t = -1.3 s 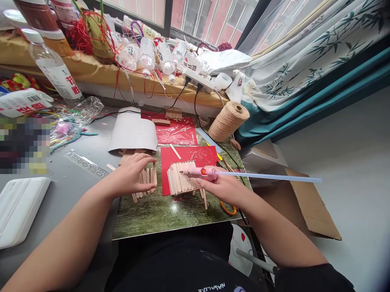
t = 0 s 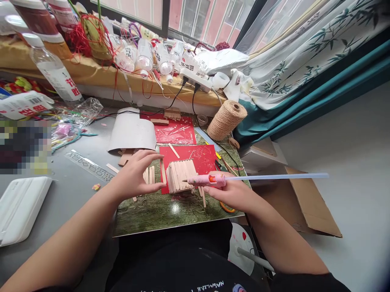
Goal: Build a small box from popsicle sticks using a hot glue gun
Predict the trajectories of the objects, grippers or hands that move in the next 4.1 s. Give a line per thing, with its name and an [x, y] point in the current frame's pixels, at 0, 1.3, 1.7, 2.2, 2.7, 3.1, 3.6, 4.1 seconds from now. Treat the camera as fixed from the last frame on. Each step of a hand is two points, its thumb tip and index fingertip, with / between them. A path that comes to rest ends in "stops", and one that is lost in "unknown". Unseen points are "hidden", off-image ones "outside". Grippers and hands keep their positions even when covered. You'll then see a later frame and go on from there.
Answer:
pink hot glue gun: [208, 180] [200, 173] [197, 173] [207, 170] [206, 173] stops
wooden popsicle stick: [163, 172] [174, 176] [173, 177] [173, 176] [173, 176] [174, 176] stops
left hand: [164, 184]/[164, 159] [178, 194]/[176, 161] [178, 194]/[175, 159] [175, 188]/[181, 181] [177, 193]/[182, 182] [182, 188]/[181, 163] [183, 185]/[182, 164] [180, 179]/[179, 161]
right hand: [205, 187]/[193, 180] [190, 179]/[186, 165] [188, 179]/[185, 166] [199, 174]/[196, 162] [196, 177]/[193, 168] stops

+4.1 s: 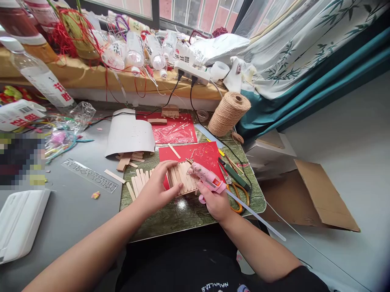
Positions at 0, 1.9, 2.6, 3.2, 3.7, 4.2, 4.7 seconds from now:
left hand: [181, 183]/[179, 165] [173, 181]/[164, 179] [173, 188]/[176, 170] [179, 186]/[183, 159] [185, 186]/[183, 166] [185, 187]/[182, 168] [183, 185]/[178, 166]

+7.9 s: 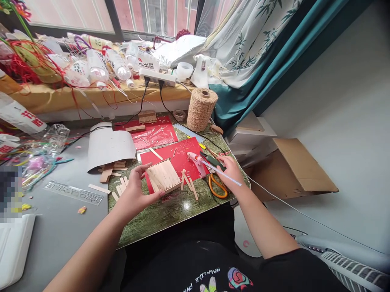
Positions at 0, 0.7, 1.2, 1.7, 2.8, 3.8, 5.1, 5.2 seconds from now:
dark green utility knife: [214, 161] [240, 152] [199, 209] [184, 197] stops
left hand: [162, 191]/[149, 167] [153, 173]/[147, 170] [152, 171]/[156, 166] [151, 175]/[154, 165] [167, 197]/[154, 167] [164, 199]/[156, 167] [156, 195]/[162, 180] [156, 195]/[162, 180]
right hand: [218, 167]/[216, 159] [238, 158]/[239, 152] [212, 218]/[195, 205] [190, 205]/[187, 196] [189, 203]/[185, 194] [189, 205]/[184, 193] [188, 202]/[189, 201] [188, 200]/[189, 199]

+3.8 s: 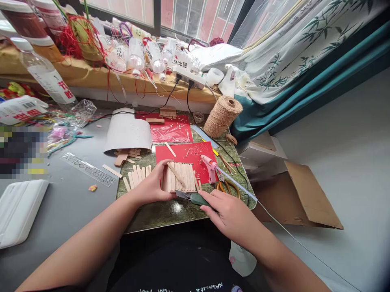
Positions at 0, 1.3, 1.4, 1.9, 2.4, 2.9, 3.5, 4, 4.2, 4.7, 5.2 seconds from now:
popsicle stick box: [180, 178] [172, 169] [173, 170] [175, 172] [174, 171] [175, 171] [175, 171] [172, 169] stops
dark green utility knife: [197, 199] [194, 199] [193, 198] [194, 196] [192, 193] [192, 194] [201, 184] [212, 196] stops
left hand: [176, 195]/[173, 162] [166, 189]/[177, 176] [167, 190]/[178, 176] [169, 188]/[180, 174] [169, 187]/[179, 174] [170, 186]/[181, 175] [170, 189]/[177, 173] [173, 178]/[165, 155] [169, 174]/[161, 156] [167, 172]/[160, 161] [175, 191]/[149, 158]
right hand: [204, 207]/[198, 194] [196, 204]/[196, 203] [196, 202]/[197, 201] [196, 199]/[193, 192] [195, 199]/[194, 196] [195, 199]/[194, 197] [203, 190]/[203, 178] [182, 187]/[181, 186] [178, 185]/[178, 186] [174, 188]/[176, 189] [186, 179]/[185, 164]

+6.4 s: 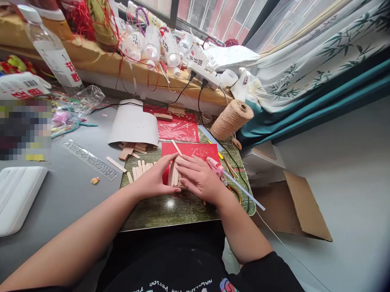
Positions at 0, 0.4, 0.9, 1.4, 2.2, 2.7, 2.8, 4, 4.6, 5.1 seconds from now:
left hand: [180, 190]/[179, 154] [179, 189]/[180, 155] [176, 186]/[180, 156] [180, 189]/[179, 156] [180, 189]/[179, 157] [179, 188]/[179, 156] [179, 189]/[179, 156] [179, 188]/[179, 156] [180, 189]/[181, 163] [179, 187]/[181, 164]
right hand: [183, 180]/[172, 169] [178, 184]/[174, 167] [176, 186]/[176, 172] [178, 183]/[175, 167] [178, 184]/[176, 176] [178, 186]/[176, 174] [178, 186]/[176, 166] [177, 185]/[175, 167] [181, 192]/[177, 181] [181, 193]/[177, 186]

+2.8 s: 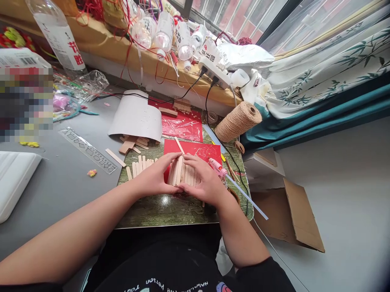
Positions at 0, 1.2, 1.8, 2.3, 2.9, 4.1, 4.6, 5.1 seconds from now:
pink hot glue gun: [218, 168] [218, 168] [218, 168] [218, 168] [218, 168] [222, 175] [216, 176] [209, 165]
popsicle stick box: [183, 173] [185, 173] [188, 172] [189, 172] [192, 174] stops
left hand: [181, 190]/[183, 155] [180, 189]/[183, 155] [181, 189]/[185, 163] [181, 188]/[184, 163] [182, 184]/[187, 157] [184, 178]/[188, 173] [182, 176]/[184, 167] [179, 174]/[186, 156]
right hand: [180, 187]/[180, 165] [179, 186]/[179, 167] [183, 193]/[180, 181] [183, 194]/[180, 187] [224, 199]/[226, 207] [220, 179]/[211, 175] [212, 183]/[209, 183] [204, 171]/[196, 160]

